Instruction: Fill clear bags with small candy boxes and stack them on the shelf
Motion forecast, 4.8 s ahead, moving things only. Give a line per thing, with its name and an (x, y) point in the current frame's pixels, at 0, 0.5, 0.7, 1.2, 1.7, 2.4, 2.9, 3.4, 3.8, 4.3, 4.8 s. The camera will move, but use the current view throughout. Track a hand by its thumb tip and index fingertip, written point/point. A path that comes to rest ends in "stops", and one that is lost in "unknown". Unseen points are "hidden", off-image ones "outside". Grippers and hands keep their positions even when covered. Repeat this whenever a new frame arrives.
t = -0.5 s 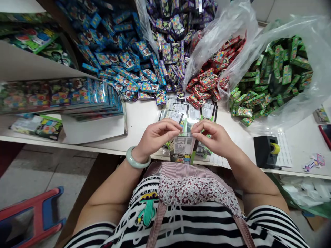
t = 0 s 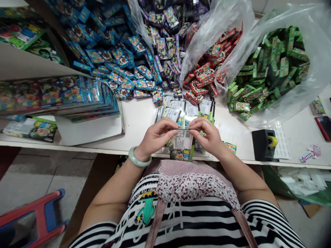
clear bag with printed card: (182, 143) (186, 140) (186, 138) (186, 139) (185, 138) (187, 138) (183, 139) (183, 140) (182, 136) (187, 126) (187, 126)
left hand: (179, 132)/(177, 129) (180, 127)/(180, 125) (178, 125)/(178, 123) (178, 125)/(177, 122) (176, 125)/(176, 123) (179, 125)/(178, 124) (178, 124)/(178, 125) (182, 126)/(177, 121) (173, 121)/(174, 115) (162, 129)/(157, 116) (215, 128)/(214, 124)
right hand: (190, 130)/(190, 131) (203, 124)/(200, 121) (222, 120)/(219, 119) (222, 125)/(220, 121) (222, 125)/(221, 126) (210, 119)/(212, 120) (181, 121)/(187, 122) (181, 120)/(185, 121) (190, 117)/(189, 114) (228, 123)/(226, 117) (222, 123)/(225, 114)

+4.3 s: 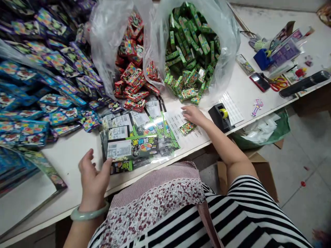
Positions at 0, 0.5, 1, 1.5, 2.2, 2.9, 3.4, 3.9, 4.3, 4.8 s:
white sticker sheet: (185, 130) (185, 130) (188, 128) (190, 127) (192, 130) (192, 131) (192, 133) stops
left hand: (112, 158)/(96, 147) (171, 127)/(169, 123) (174, 121)/(175, 112) (176, 116)/(171, 109) (179, 119)/(179, 116) (181, 118)/(180, 119) (184, 121)/(182, 122) stops
right hand: (184, 115)/(181, 109) (181, 117)/(180, 107) (191, 116)/(191, 108) (197, 114)/(201, 113) (198, 119)/(199, 116) (200, 120)/(201, 120) (197, 120)/(200, 122) (198, 121)/(200, 121) (197, 122)/(199, 121) (195, 122)/(197, 123)

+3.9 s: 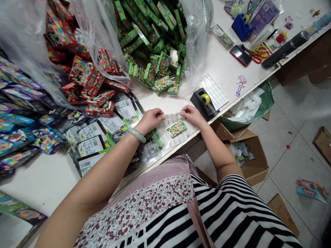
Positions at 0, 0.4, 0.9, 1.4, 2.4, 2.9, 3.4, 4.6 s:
right hand: (179, 114)/(182, 112) (179, 114)/(181, 113) (176, 115)/(180, 115) (174, 117)/(176, 116) (176, 117)/(177, 115) (176, 117)/(178, 116) (184, 115)/(179, 103) (166, 91)/(168, 82)

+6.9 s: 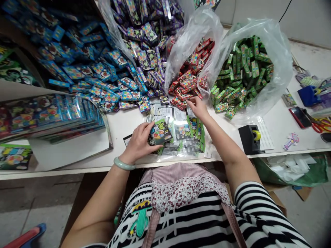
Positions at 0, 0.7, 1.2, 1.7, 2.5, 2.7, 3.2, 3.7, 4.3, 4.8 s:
clear bag with printed card: (158, 134) (153, 137) (159, 144) (164, 150) (140, 145) (133, 143) (139, 137) (145, 136) (145, 135) (126, 139)
red candy box: (191, 101) (188, 122) (192, 128) (186, 135) hidden hidden hidden hidden hidden hidden
purple candy box: (144, 105) (144, 105) (144, 105) (144, 105) (144, 105) (145, 105) (170, 116) (171, 120) (165, 130) hidden
blue candy box: hidden hidden hidden hidden hidden hidden (135, 103) (135, 103) (135, 103) (128, 101)
left hand: (162, 145)/(156, 122) (157, 147)/(148, 126) (162, 151)/(155, 133) (167, 157)/(161, 135) (152, 153)/(141, 134) (148, 153)/(136, 134) (149, 149)/(139, 131) (153, 147)/(145, 128) (157, 147)/(147, 128) (147, 150)/(133, 131)
right hand: (185, 104)/(187, 103) (185, 125)/(184, 123) (187, 133)/(196, 125) (189, 145)/(182, 134) (153, 112)/(155, 110) (141, 108)/(149, 102) (169, 116)/(169, 111) (171, 130)/(167, 116) (161, 136)/(156, 126) (133, 106)/(131, 96)

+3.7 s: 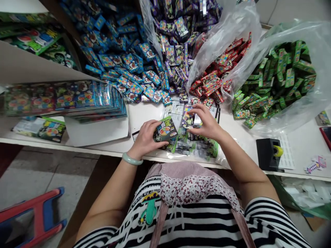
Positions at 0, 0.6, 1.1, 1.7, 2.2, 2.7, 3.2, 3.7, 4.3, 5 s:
clear bag with printed card: (164, 131) (168, 132) (155, 133) (158, 130) (168, 133) (174, 134) (187, 141) (188, 145) (189, 146) (187, 149)
purple candy box: (189, 118) (183, 129) hidden hidden hidden hidden hidden hidden hidden hidden
blue candy box: (158, 96) (158, 96) (149, 94) (192, 120) (193, 128) (187, 130) hidden hidden hidden hidden
left hand: (168, 142)/(162, 122) (171, 143)/(165, 123) (163, 145)/(153, 124) (164, 142)/(157, 123) (170, 145)/(166, 126) (175, 147)/(172, 126) (181, 136)/(174, 120) (179, 131)/(179, 131) (188, 130)/(183, 131) (185, 139)/(183, 134)
right hand: (188, 129)/(186, 114) (179, 134)/(175, 123) (154, 99)/(153, 89) (189, 129)/(186, 115) (192, 135)/(186, 120) (184, 142)/(181, 123) (193, 130)/(197, 119) (197, 132)/(199, 132) (194, 132)/(197, 130) (197, 138)/(197, 139)

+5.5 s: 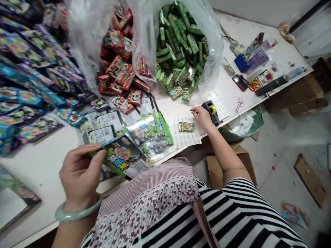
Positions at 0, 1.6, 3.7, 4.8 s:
clear bag with printed card: (124, 157) (126, 161) outside hidden
left hand: (106, 152)/(96, 150) (116, 148)/(112, 147) outside outside
right hand: (190, 113)/(187, 113) (116, 141)/(117, 140) outside outside

